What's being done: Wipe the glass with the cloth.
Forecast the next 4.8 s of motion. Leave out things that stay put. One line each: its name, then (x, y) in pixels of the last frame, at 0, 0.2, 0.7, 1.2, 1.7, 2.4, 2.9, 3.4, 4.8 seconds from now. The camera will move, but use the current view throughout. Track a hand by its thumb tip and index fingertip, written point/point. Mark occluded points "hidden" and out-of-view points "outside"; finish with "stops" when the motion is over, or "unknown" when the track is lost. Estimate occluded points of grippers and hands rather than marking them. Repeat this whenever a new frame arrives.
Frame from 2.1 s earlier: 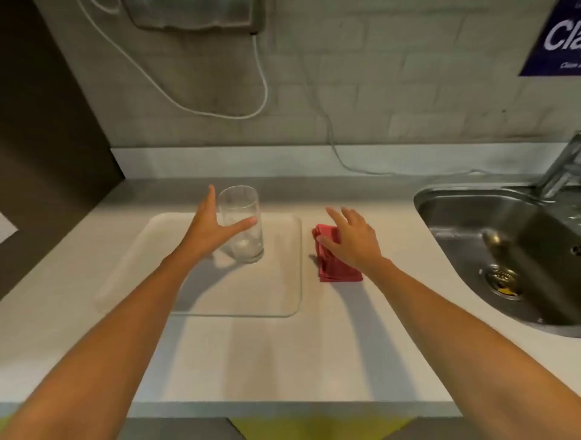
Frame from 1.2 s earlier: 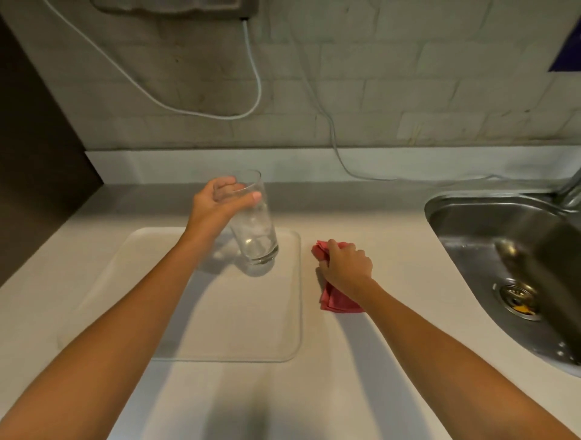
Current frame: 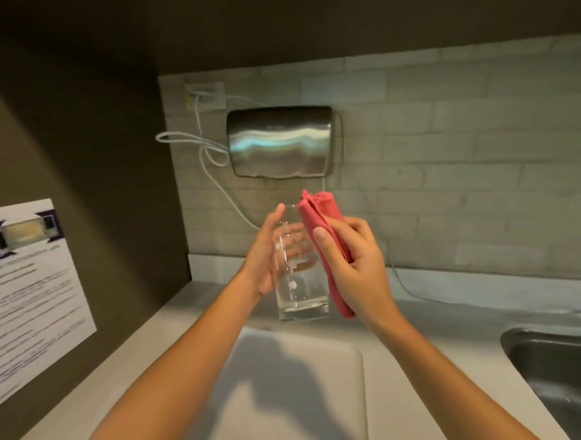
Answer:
red cloth: (329, 238) (313, 224) (299, 229) (289, 284) (305, 231) (302, 234) (286, 248) (286, 301) (330, 221)
left hand: (289, 205)/(314, 226) (284, 205)/(317, 221) (304, 198)/(319, 235) (294, 210)/(305, 234) (300, 210)/(318, 232) (292, 207)/(323, 230) (292, 201)/(315, 232) (277, 201)/(305, 220) (310, 209)/(321, 208)
right hand: (317, 229)/(313, 212) (304, 235)/(300, 213) (299, 244)/(291, 231) (295, 295)/(284, 283) (304, 245)/(297, 230) (303, 249)/(293, 231) (291, 263)/(284, 250) (291, 315)/(275, 301) (321, 234)/(331, 201)

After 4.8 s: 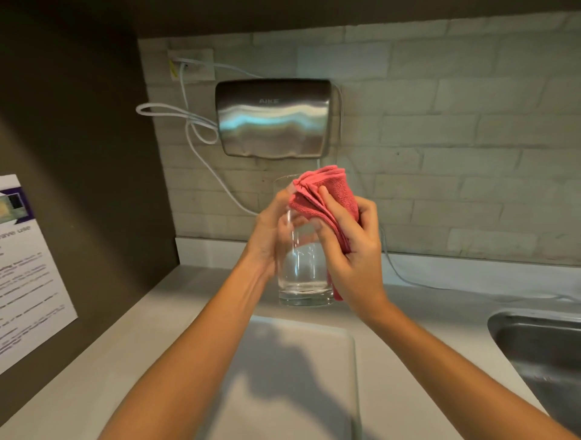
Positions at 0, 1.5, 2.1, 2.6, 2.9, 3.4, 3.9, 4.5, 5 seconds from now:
clear drinking glass: (302, 243) (291, 238) (296, 243) (283, 231) (298, 242) (295, 242) (316, 248) (321, 254) (314, 248)
red cloth: (330, 205) (287, 264) (296, 199) (290, 264) (312, 190) (329, 218) (347, 221) (330, 197) (314, 198)
left hand: (308, 192)/(319, 190) (276, 193)/(303, 215) (278, 190)/(312, 211) (259, 188)/(297, 210) (271, 192)/(312, 211) (268, 189)/(318, 206) (313, 192)/(325, 219) (308, 203)/(337, 220) (297, 203)/(325, 219)
right hand: (320, 219)/(331, 183) (293, 280)/(278, 261) (293, 221)/(285, 194) (293, 284)/(279, 260) (305, 206)/(305, 179) (322, 218)/(322, 191) (333, 224)/(343, 194) (324, 215)/(322, 189) (307, 217)/(299, 193)

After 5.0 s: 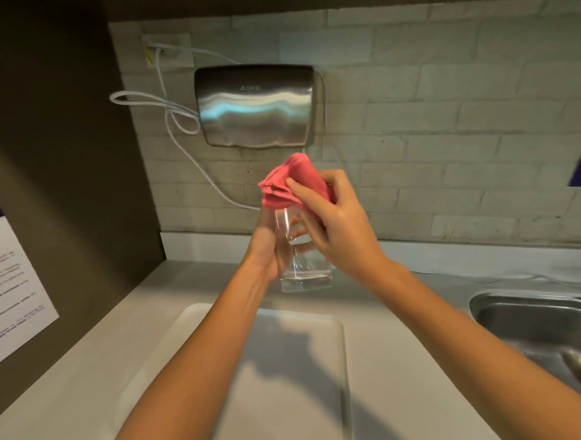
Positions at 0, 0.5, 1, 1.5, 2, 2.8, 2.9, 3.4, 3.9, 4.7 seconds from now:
clear drinking glass: (300, 236) (291, 229) (281, 226) (309, 242) (306, 249) (298, 245) (286, 234) (290, 245) stops
red cloth: (298, 185) (277, 265) (295, 252) (334, 213) (308, 231) (297, 220) (297, 263) (305, 238) (328, 239) (290, 246)
left hand: (282, 191)/(310, 207) (278, 181)/(301, 207) (263, 185)/(298, 206) (282, 188)/(312, 215) (296, 198)/(321, 226) (276, 192)/(311, 216) (266, 193)/(302, 216) (265, 197)/(305, 215) (264, 189)/(306, 207) (284, 213)/(304, 237)
right hand: (291, 204)/(282, 181) (273, 297)/(259, 267) (301, 266)/(286, 241) (325, 217)/(330, 189) (307, 250)/(299, 221) (298, 244)/(290, 212) (300, 284)/(287, 254) (308, 256)/(296, 224) (318, 229)/(312, 211) (295, 267)/(279, 243)

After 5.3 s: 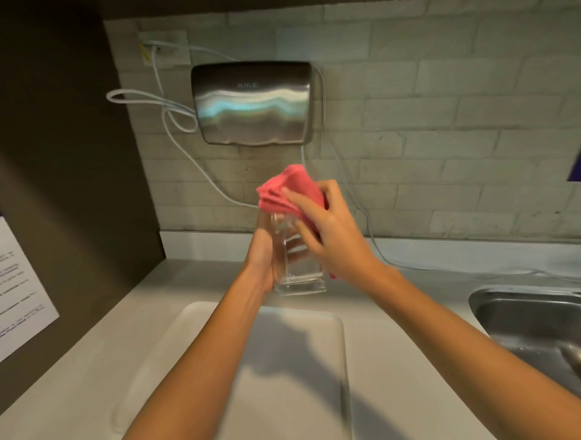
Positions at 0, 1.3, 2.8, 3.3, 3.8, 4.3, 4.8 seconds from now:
clear drinking glass: (295, 239) (301, 237) (293, 243) (282, 241) (288, 246) (291, 251) (302, 254)
red cloth: (293, 194) (309, 184) (299, 240) (295, 251) (292, 240) (302, 230) (319, 211)
left hand: (273, 197)/(307, 213) (282, 191)/(317, 214) (278, 202)/(308, 217) (259, 207)/(295, 218) (271, 217)/(300, 235) (280, 217)/(308, 232) (294, 209)/(316, 240)
right hand: (292, 216)/(283, 190) (306, 201)/(298, 171) (301, 259)/(289, 231) (299, 267)/(284, 240) (298, 258)/(284, 228) (299, 246)/(292, 217) (310, 215)/(309, 190)

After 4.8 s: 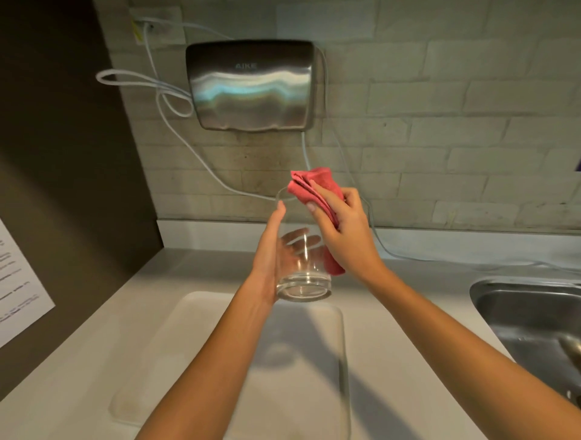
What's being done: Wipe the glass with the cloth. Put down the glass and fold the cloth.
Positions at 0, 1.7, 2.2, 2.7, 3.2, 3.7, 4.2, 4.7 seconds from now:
clear drinking glass: (302, 245) (269, 231) (266, 241) (262, 250) (276, 295) (281, 310) stops
red cloth: (320, 200) (308, 223) (277, 240) (314, 246) (389, 290) (411, 318) (399, 325) (392, 326)
left hand: (294, 198)/(316, 230) (257, 220)/(279, 212) unknown
right hand: (311, 204)/(311, 178) (308, 239)/(297, 213) (282, 260)/(267, 232) (313, 261)/(302, 229) (378, 262)/(377, 244) (399, 291)/(399, 271) (387, 298)/(389, 276) (398, 318)/(393, 296)

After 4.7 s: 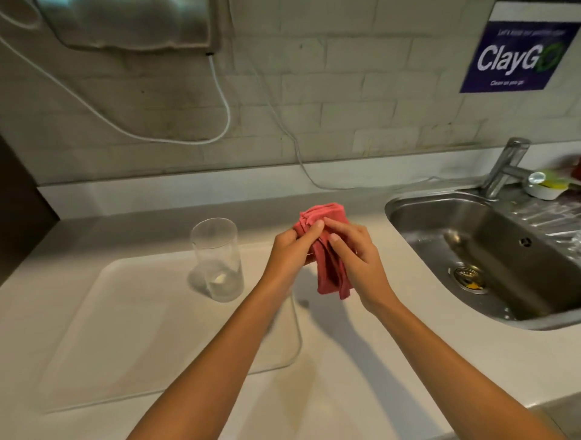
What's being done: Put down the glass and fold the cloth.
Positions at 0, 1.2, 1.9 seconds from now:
red cloth: (326, 245) (327, 278) (327, 275)
left hand: (325, 224)/(331, 227) (318, 263)/(315, 249) (330, 273)/(312, 256)
right hand: (331, 237)/(325, 218) (330, 244)/(333, 249) (336, 268)/(331, 256)

